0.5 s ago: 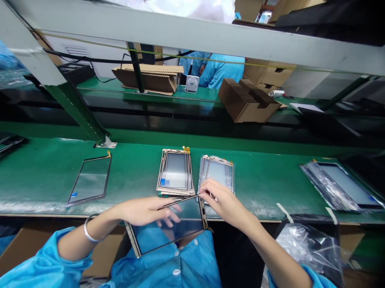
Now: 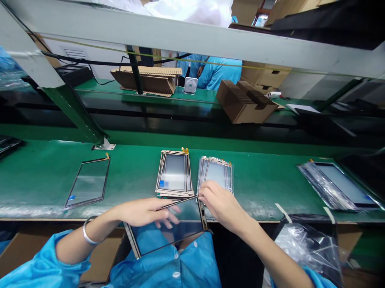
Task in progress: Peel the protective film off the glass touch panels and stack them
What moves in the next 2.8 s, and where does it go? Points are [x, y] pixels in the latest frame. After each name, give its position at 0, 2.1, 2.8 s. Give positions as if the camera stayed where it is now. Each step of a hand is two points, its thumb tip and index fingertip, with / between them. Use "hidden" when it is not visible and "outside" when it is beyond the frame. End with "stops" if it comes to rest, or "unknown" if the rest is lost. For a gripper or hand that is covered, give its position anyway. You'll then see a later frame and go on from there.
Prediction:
black-framed glass touch panel: [167, 226] [173, 173] [169, 177]
left hand: [173, 214]/[182, 212] [166, 178]/[167, 163] [160, 181]/[165, 168]

